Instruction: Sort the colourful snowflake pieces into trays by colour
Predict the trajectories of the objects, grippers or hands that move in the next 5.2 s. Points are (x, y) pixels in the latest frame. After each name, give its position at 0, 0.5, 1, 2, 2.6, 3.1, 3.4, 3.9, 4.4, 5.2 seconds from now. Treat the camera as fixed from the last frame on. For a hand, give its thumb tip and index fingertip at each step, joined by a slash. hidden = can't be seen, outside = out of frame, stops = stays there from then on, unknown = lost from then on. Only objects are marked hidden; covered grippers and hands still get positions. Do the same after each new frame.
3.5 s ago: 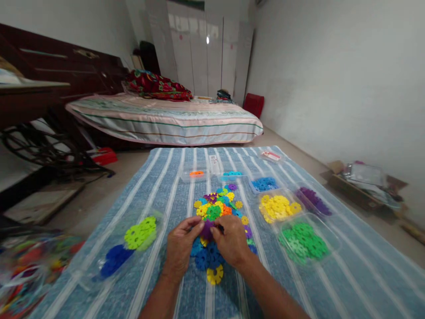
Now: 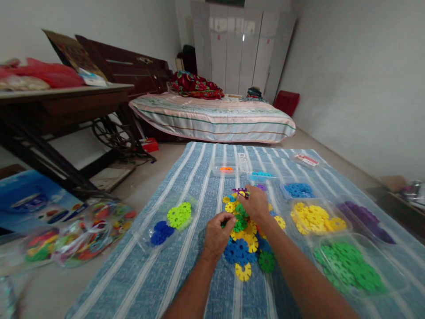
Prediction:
purple snowflake piece: (241, 191) (360, 200) hidden hidden hidden hidden hidden hidden hidden hidden
purple snowflake piece: (262, 188) (262, 188) (262, 188) (284, 186) hidden hidden hidden hidden hidden hidden
green snowflake piece: (224, 222) (227, 222) (232, 217) (231, 218) (232, 220) (231, 221) (252, 226) (297, 237) hidden hidden
left hand: (235, 220)/(235, 220) (235, 220)/(236, 217) (236, 220)/(232, 208) (233, 220)/(232, 210) (236, 221)/(234, 212) (233, 222)/(235, 217) (230, 215)/(232, 213) (292, 227)/(296, 233) (290, 231)/(294, 232) (251, 247)/(250, 241)
right hand: (241, 195)/(244, 190) (351, 202)/(363, 200) (326, 209)/(326, 205) (290, 186)/(289, 188) (348, 214)/(347, 217) (272, 212)/(270, 211) stops

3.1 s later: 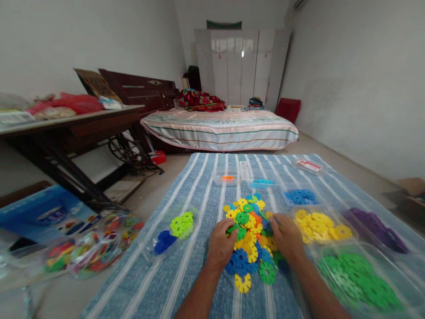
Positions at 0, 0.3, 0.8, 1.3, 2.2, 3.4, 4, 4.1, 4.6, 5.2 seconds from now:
green snowflake piece: (232, 230) (252, 235) (295, 245) hidden hidden hidden hidden hidden hidden hidden
left hand: (234, 230)/(236, 226) (230, 224)/(232, 221) (290, 235)/(295, 241) (289, 240)/(294, 240) (252, 257)/(250, 250) (295, 216)/(293, 213) (236, 229)/(234, 226) (237, 229)/(235, 228) (239, 218)/(238, 226) (283, 208)/(284, 203)

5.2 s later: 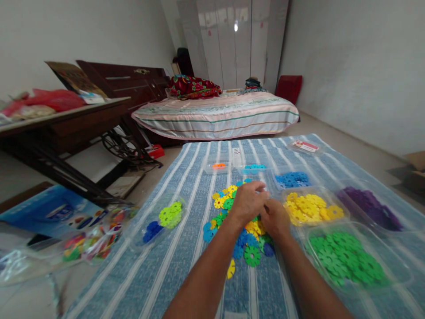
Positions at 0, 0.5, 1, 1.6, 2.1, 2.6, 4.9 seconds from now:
left hand: (267, 195)/(269, 189) (237, 231)/(238, 224) (235, 223)/(236, 224) (226, 213)/(227, 218) (256, 213)/(256, 208) (266, 217)/(269, 223) (281, 200)/(286, 202)

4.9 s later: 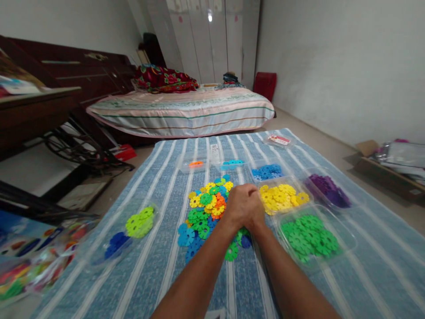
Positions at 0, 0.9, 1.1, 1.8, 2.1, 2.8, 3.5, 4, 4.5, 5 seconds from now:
yellow snowflake piece: hidden (187, 228) (186, 227) (228, 215) hidden hidden hidden hidden hidden hidden
left hand: (256, 195)/(260, 196) (189, 229)/(188, 232) (187, 229)/(187, 230) (226, 212)/(225, 216) (238, 210)/(241, 212) (199, 277)/(201, 256) (187, 253)/(190, 258) (248, 172)/(249, 172) (204, 240)/(204, 242) (199, 269)/(202, 258)

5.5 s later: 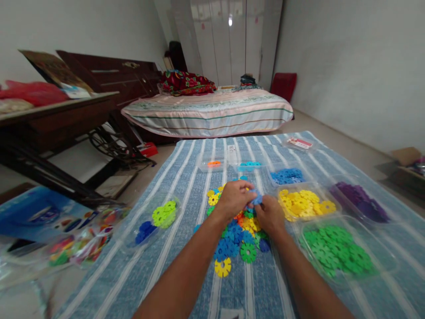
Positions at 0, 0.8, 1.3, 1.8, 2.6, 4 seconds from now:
left hand: (258, 196)/(257, 191) (221, 256)/(221, 248) (222, 247)/(218, 249) (273, 181)/(272, 174) (220, 259)/(217, 262) (276, 209)/(280, 200)

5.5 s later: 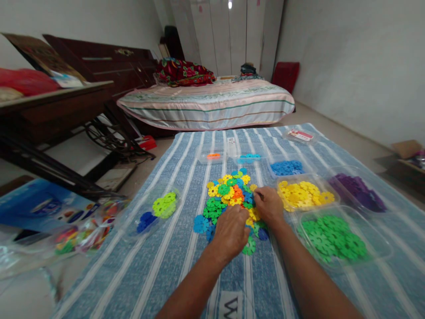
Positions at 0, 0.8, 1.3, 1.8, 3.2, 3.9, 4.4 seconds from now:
left hand: (245, 228)/(248, 223) (236, 210)/(237, 211) (270, 185)/(274, 181) (256, 220)/(254, 215) (252, 200)/(250, 209) (256, 218)/(253, 215) (254, 214)/(252, 217)

